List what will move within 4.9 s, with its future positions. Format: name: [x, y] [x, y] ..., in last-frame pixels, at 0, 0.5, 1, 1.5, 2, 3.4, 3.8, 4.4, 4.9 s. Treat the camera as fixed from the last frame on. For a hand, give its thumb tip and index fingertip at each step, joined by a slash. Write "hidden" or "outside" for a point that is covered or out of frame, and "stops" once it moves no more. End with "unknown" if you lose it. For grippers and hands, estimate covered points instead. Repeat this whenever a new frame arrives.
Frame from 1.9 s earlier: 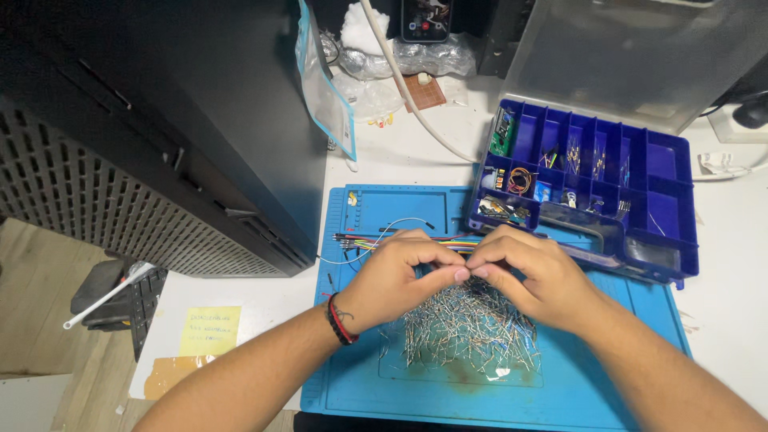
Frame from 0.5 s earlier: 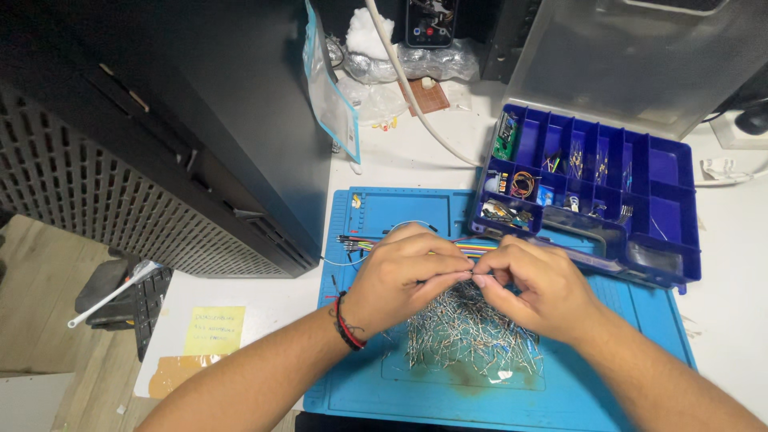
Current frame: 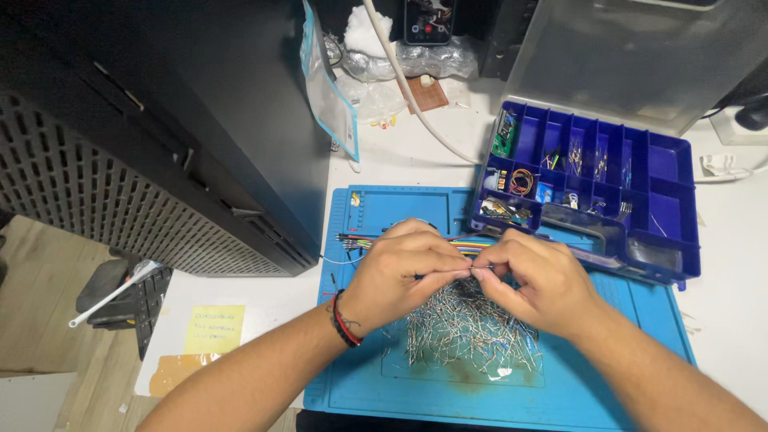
small resistor with thin wire leads: [472, 269] [472, 266] [608, 153] hidden hidden hidden hidden hidden hidden
left hand: [462, 269]/[470, 266] [461, 266]/[466, 264] [453, 255]/[455, 252] [467, 275]/[470, 269] [459, 269]/[467, 264] [459, 272]/[466, 269] [466, 283]/[472, 270] [466, 288]/[469, 281] [474, 306]/[479, 286]
right hand: [478, 268]/[477, 265] [477, 268]/[482, 264] [622, 169]/[621, 158] [586, 167]/[594, 160] [527, 268]/[522, 261] [516, 300]/[525, 292] [499, 292]/[508, 285] [499, 283]/[497, 267] [516, 294]/[518, 293]

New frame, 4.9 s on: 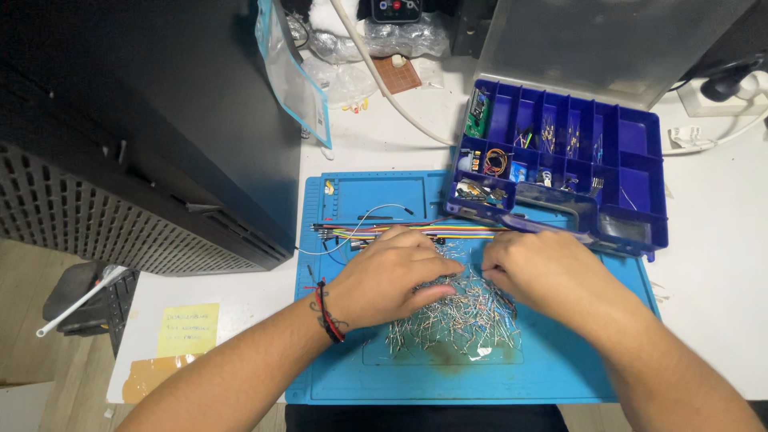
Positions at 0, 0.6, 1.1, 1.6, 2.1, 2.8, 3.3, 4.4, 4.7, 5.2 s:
left hand: [453, 290]/[457, 270] [454, 312]/[461, 287] [452, 298]/[454, 269] [406, 224]/[401, 216] [414, 256]/[414, 245] [413, 257]/[412, 249] [408, 257]/[418, 247] [396, 275]/[419, 266] [417, 323]/[375, 305] [356, 405]/[363, 359]
right hand: [495, 276]/[498, 275] [554, 186]/[550, 181] [637, 137]/[639, 130] [485, 237]/[481, 232] [458, 267]/[470, 264] [465, 267]/[459, 257] [453, 278]/[439, 257] [446, 287]/[452, 270] [530, 264]/[538, 253] [506, 414]/[516, 343]

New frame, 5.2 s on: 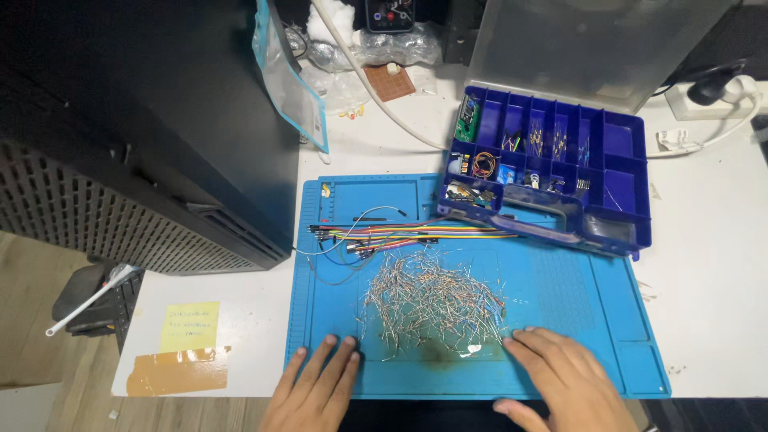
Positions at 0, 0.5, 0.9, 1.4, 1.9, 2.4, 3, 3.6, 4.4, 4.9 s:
left hand: [350, 398]/[357, 354] outside/[399, 340] [373, 383]/[371, 344] [405, 360]/[408, 331] [417, 304]/[401, 294] [423, 283]/[421, 264] [415, 266]/[419, 263] [421, 269]/[422, 265] [423, 268]/[422, 266] [421, 276]/[416, 274]
right hand: [497, 409]/[507, 340] [459, 395]/[462, 326] [450, 411]/[443, 348] [471, 375]/[469, 330] [435, 291]/[442, 281] [429, 277]/[430, 279] [432, 274]/[432, 261] [428, 273]/[436, 273] [430, 272]/[432, 266] [436, 270]/[434, 269]

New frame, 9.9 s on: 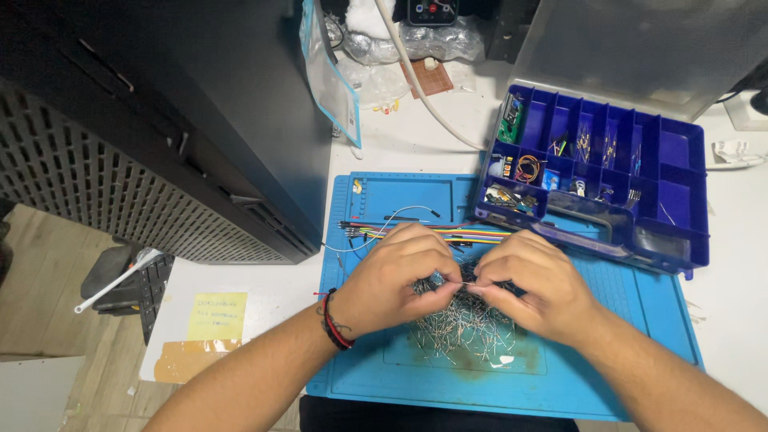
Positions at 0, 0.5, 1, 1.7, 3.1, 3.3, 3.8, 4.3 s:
left hand: [459, 281]/[456, 282] [460, 284]/[459, 282] [463, 285]/[463, 259] [462, 283]/[464, 277] stops
right hand: [473, 284]/[479, 288] [471, 286]/[475, 284] [478, 278]/[482, 278] [475, 271]/[472, 256] [471, 281]/[477, 273] stops

